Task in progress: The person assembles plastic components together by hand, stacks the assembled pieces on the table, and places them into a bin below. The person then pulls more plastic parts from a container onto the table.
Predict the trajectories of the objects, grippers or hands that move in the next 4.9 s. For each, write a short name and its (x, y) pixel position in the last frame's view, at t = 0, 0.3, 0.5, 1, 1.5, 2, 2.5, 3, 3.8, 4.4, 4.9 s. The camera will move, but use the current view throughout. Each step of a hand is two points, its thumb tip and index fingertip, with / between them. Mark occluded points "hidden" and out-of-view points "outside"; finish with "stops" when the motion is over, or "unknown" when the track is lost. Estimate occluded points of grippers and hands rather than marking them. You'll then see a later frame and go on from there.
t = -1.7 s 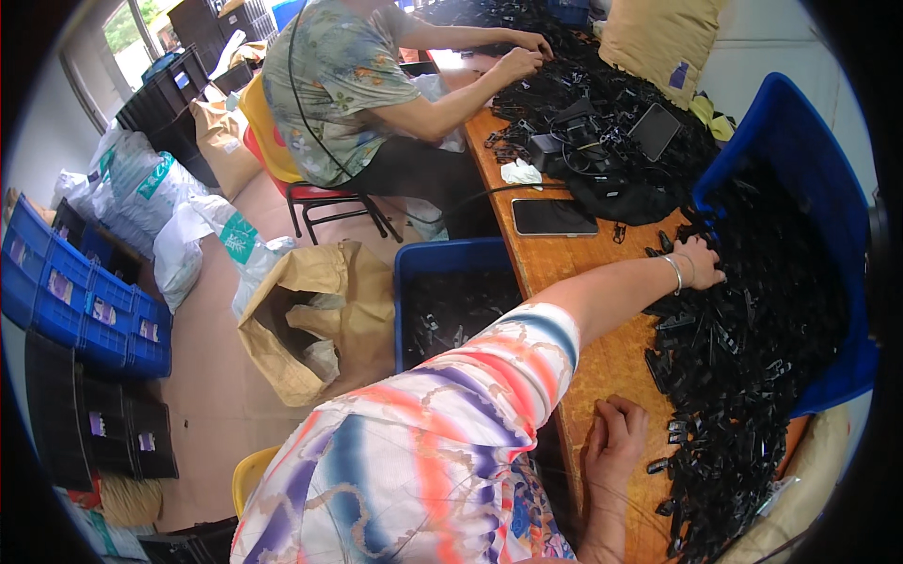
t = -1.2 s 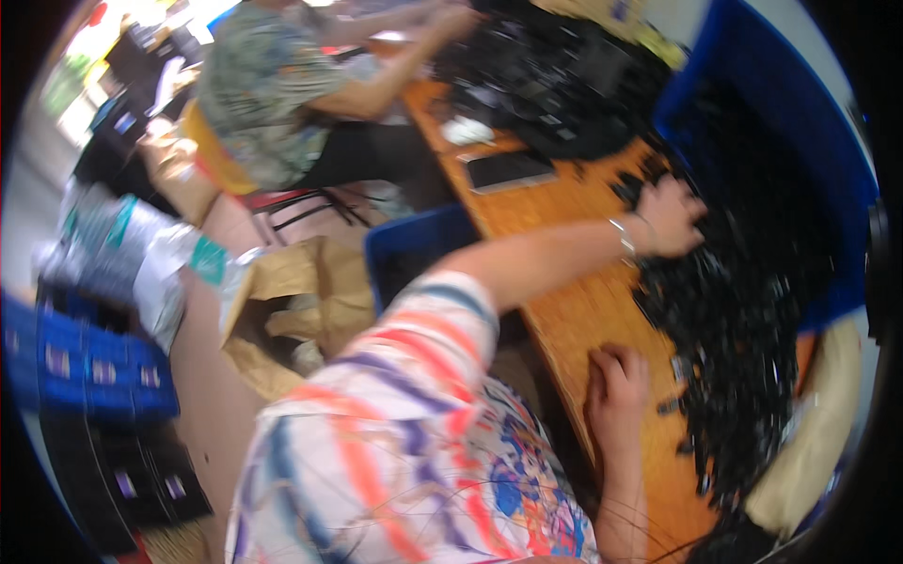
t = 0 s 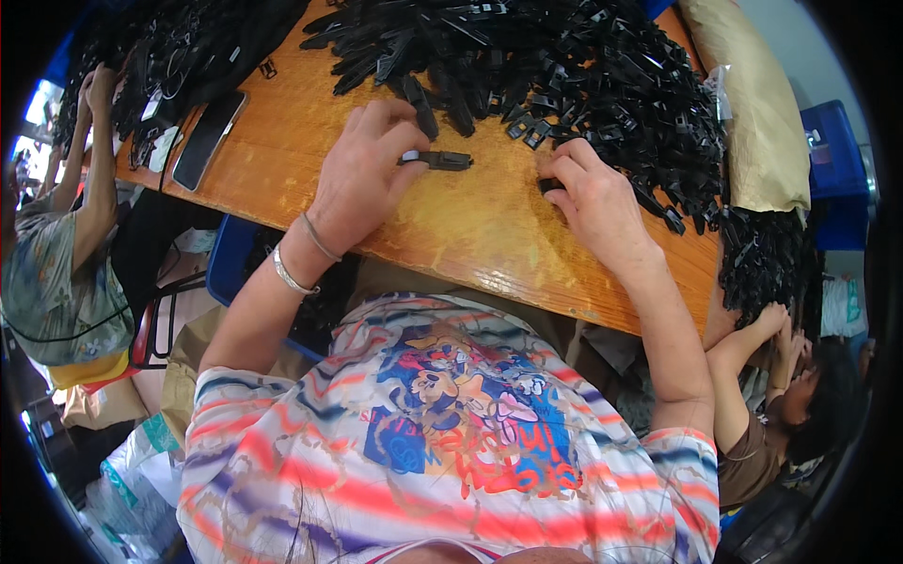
long black plastic piece: (435, 161) (436, 179) (431, 177) (430, 176) (384, 185) (371, 198) stops
long black plastic piece: (420, 107) (420, 107) (420, 107) (420, 107) (420, 107) (404, 131) (405, 134) (404, 141) (419, 190) stops
long black plastic piece: hidden hidden hidden hidden hidden hidden hidden hidden (458, 114) (426, 151) (430, 155)
small black plastic clip: (550, 185) (519, 174) (508, 186) (477, 174) hidden hidden hidden hidden hidden hidden hidden
small black plastic clip: hidden hidden hidden hidden hidden (522, 130) (493, 162) (458, 142) hidden hidden hidden
small black plastic clip: hidden hidden hidden hidden hidden hidden hidden hidden hidden (484, 168) (462, 157)
left hand: (416, 165)/(419, 147) (415, 186)/(419, 168) (412, 189)/(415, 167) (416, 190)/(415, 172) (365, 189)/(371, 166) (394, 131)/(392, 112) (400, 144)/(396, 125) (405, 156)/(400, 138) (424, 109)/(429, 93) (418, 154)/(428, 126) (406, 159)/(405, 141)
right hand: (554, 195)/(546, 170) (517, 194)/(512, 166) (517, 196)/(516, 176) (481, 189)/(478, 169) (482, 177)/(473, 158) (540, 135)/(523, 118) (494, 174)/(491, 154) (460, 160)/(456, 136) (541, 147)/(523, 122) (487, 184)/(490, 160) (466, 174)/(470, 151)

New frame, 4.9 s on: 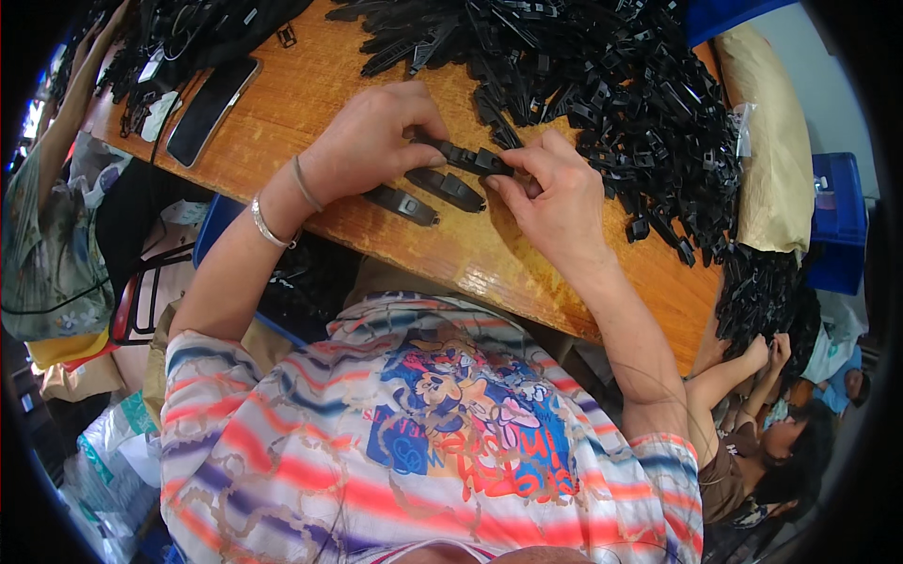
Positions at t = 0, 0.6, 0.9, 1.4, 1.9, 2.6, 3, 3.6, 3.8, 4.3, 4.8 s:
long black plastic piece: (463, 158) (472, 190) stops
long black plastic piece: (497, 123) (497, 123) (500, 133) (494, 147) (495, 146) (490, 141) (489, 135) (497, 184) stops
long black plastic piece: hidden hidden hidden hidden hidden hidden hidden hidden (498, 103) (517, 148) (501, 145)
small black plastic clip: hidden hidden (596, 174) (579, 185) (577, 175) (525, 151) hidden hidden hidden hidden hidden
small black plastic clip: hidden hidden hidden hidden hidden hidden hidden (594, 164) (597, 166) (586, 160) (540, 151)
left hand: (433, 158)/(434, 137) (467, 137)/(483, 115) (487, 132)/(505, 118) (482, 135)/(486, 122) (472, 147)/(481, 125) (468, 145)/(472, 123) (469, 151)/(470, 130) (479, 94)/(495, 80) (478, 99)/(495, 82) (504, 148)/(513, 135) (476, 146)/(479, 125)
right hand: (496, 182)/(504, 159) (563, 182)/(565, 167) (604, 184)/(602, 167) (590, 184)/(588, 172) (575, 188)/(576, 167) (515, 166)/(523, 140) (498, 160)/(503, 143) (600, 177)/(598, 161) (605, 180)/(601, 164) (579, 178)/(583, 158) (542, 173)/(543, 146)

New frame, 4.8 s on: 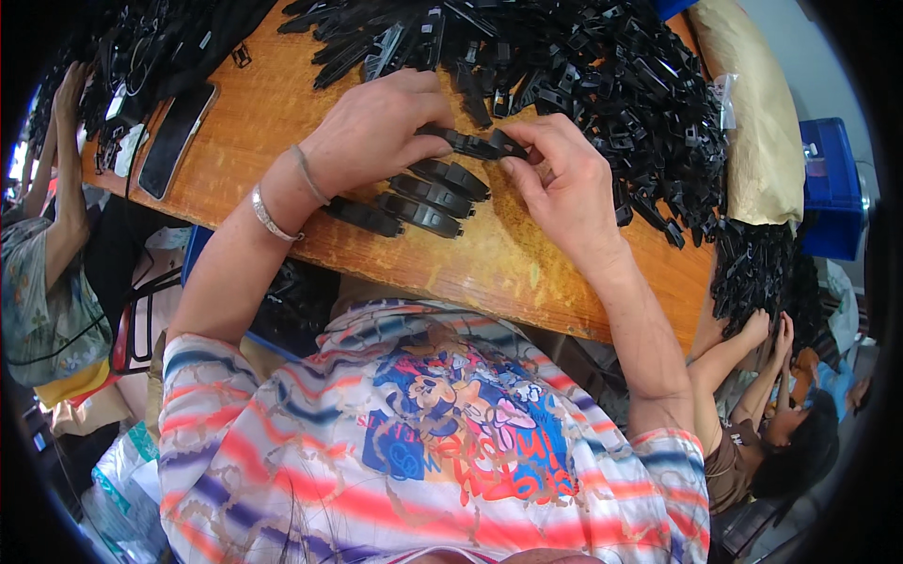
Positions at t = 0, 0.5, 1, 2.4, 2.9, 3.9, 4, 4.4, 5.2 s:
long black plastic piece: (463, 142) (456, 142) (466, 174) stops
long black plastic piece: hidden hidden (473, 109) (472, 138) (474, 136) (465, 122) (472, 126) (472, 129) (468, 154)
small black plastic clip: hidden hidden (553, 135) (509, 143) (507, 138) (533, 134) (516, 131) (504, 127) hidden
left hand: (441, 146)/(441, 123) (441, 148)/(444, 128) (458, 97)/(481, 89) (455, 138)/(449, 116) (455, 140)/(446, 122) (447, 126)/(437, 109) (450, 129)/(440, 112) (453, 134)/(444, 116) (463, 82)/(478, 63)
right hand: (513, 166)/(510, 138) (479, 163)/(475, 138) (574, 146)/(559, 118) (512, 155)/(510, 132) (514, 150)/(508, 127) (532, 149)/(529, 125) (520, 147)/(518, 123) (509, 144)/(506, 121) (492, 120)/(505, 100)

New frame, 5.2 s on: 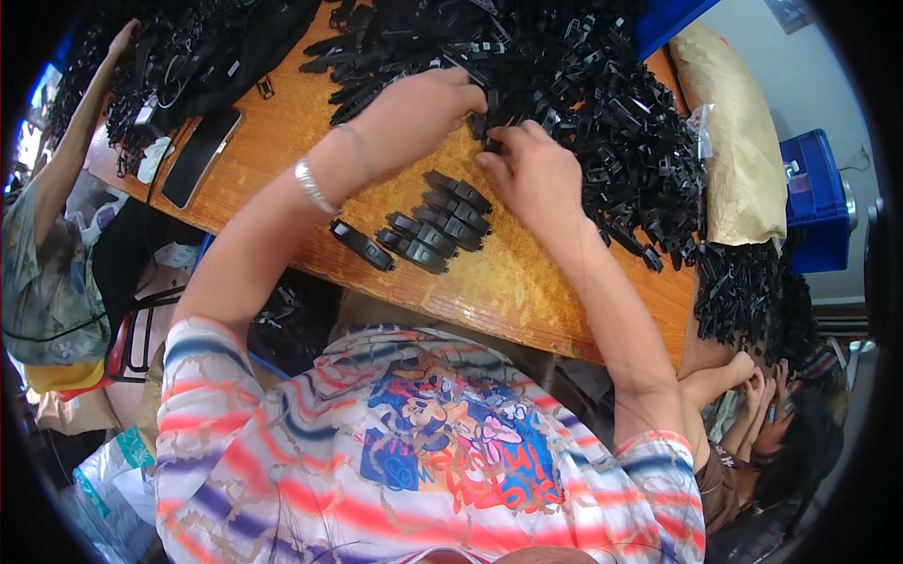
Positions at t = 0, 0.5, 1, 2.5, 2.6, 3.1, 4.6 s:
long black plastic piece: (477, 124) (492, 149) (484, 167) hidden hidden hidden hidden
small black plastic clip: (494, 144) (505, 169) (519, 182) hidden hidden hidden hidden
left hand: (456, 128)/(470, 111) (475, 145)/(497, 135) (485, 163)/(484, 152) (457, 239)/(480, 170) (454, 281)/(483, 194) (240, 299)/(238, 251) (416, 197)/(434, 160)
right hand: (480, 162)/(492, 144) (512, 186)/(511, 167) (523, 192)/(526, 179) (491, 232)/(495, 173) (479, 266)/(482, 194) (300, 308)/(273, 261) (524, 236)/(519, 211)

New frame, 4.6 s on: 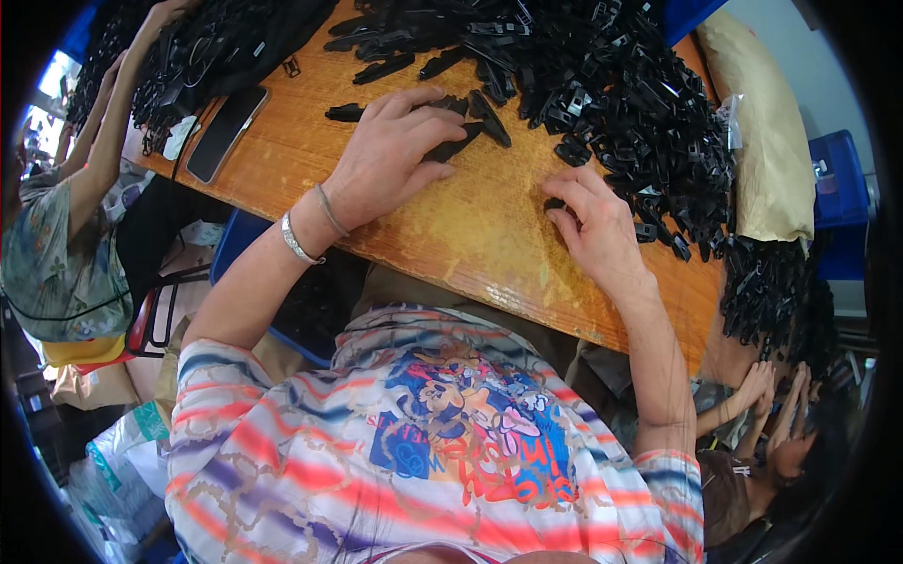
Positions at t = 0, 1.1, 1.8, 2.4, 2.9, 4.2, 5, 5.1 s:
long black plastic piece: (451, 144) (493, 204) (475, 200) (338, 224) hidden hidden hidden hidden
long black plastic piece: hidden (437, 126) (437, 126) (437, 126) (443, 127) (478, 212) (457, 235) (457, 235)
long black plastic piece: hidden (457, 126) (457, 126) (457, 126) (457, 126) (457, 126) (483, 153) (484, 152)
small black plastic clip: (555, 204) (546, 212) (511, 203) hidden hidden hidden hidden hidden
small black plastic clip: hidden hidden hidden hidden (568, 167) (514, 216) hidden hidden
left hand: (442, 171)/(461, 133) (495, 228)/(511, 177) (457, 208)/(458, 188) (322, 212)/(329, 187) (434, 147)/(427, 129) (460, 222)/(470, 195) (443, 187)/(458, 161) (451, 176)/(468, 152)
right hand: (551, 215)/(547, 188) (540, 235)/(540, 201) (508, 217)/(510, 198) (530, 193)/(533, 176) (567, 177)/(571, 158) (513, 234)/(516, 213) (553, 185)/(556, 161) (559, 179)/(562, 156)

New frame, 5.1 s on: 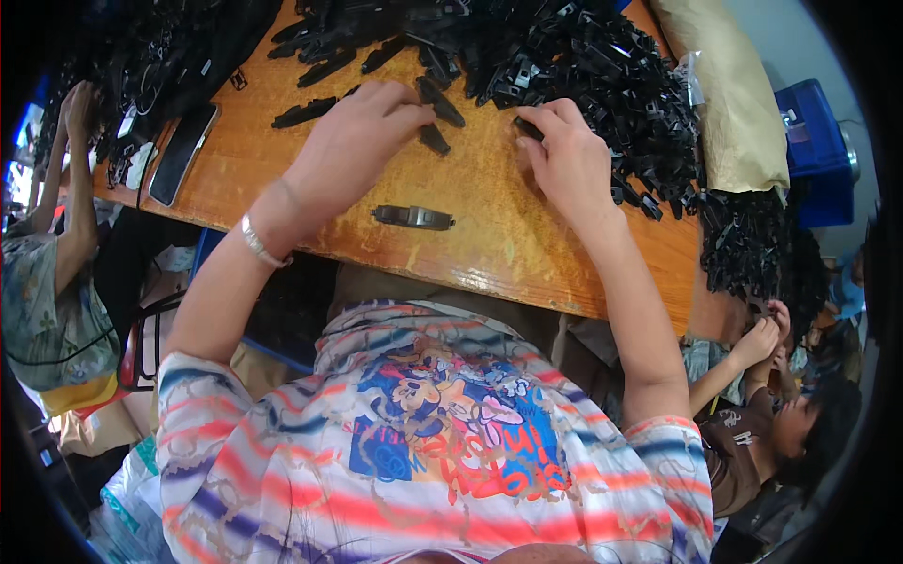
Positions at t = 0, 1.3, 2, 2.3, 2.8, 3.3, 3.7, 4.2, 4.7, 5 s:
long black plastic piece: (429, 130) (437, 163) (438, 197) stops
long black plastic piece: (440, 102) (440, 102) (459, 112) (440, 126) (457, 116) (424, 140) (420, 153) (428, 174) (440, 181) (440, 181)
small black plastic clip: (529, 128) (455, 166) hidden hidden hidden hidden hidden hidden hidden hidden
small black plastic clip: hidden hidden (570, 162) (524, 165) (521, 163) (515, 170) (456, 150) hidden hidden hidden
bunch of small black plastic clips: hidden hidden hidden hidden hidden hidden hidden (611, 183) (602, 182) (506, 158)
left hand: (401, 160)/(415, 133) (421, 173)/(424, 154) (444, 116)/(451, 96) (437, 120)/(436, 107) (459, 128)/(450, 103) (423, 149)/(420, 118) (402, 166)/(401, 147) (401, 179)/(406, 160) (420, 168)/(432, 146) (470, 140)/(477, 121)
right hand: (513, 149)/(513, 125) (466, 177)/(469, 160) (573, 169)/(568, 153) (532, 177)/(526, 155) (520, 177)/(520, 155) (517, 183)/(516, 164) (457, 165)/(456, 142) (484, 177)/(483, 152) (601, 202)/(608, 173) (530, 177)/(523, 147)

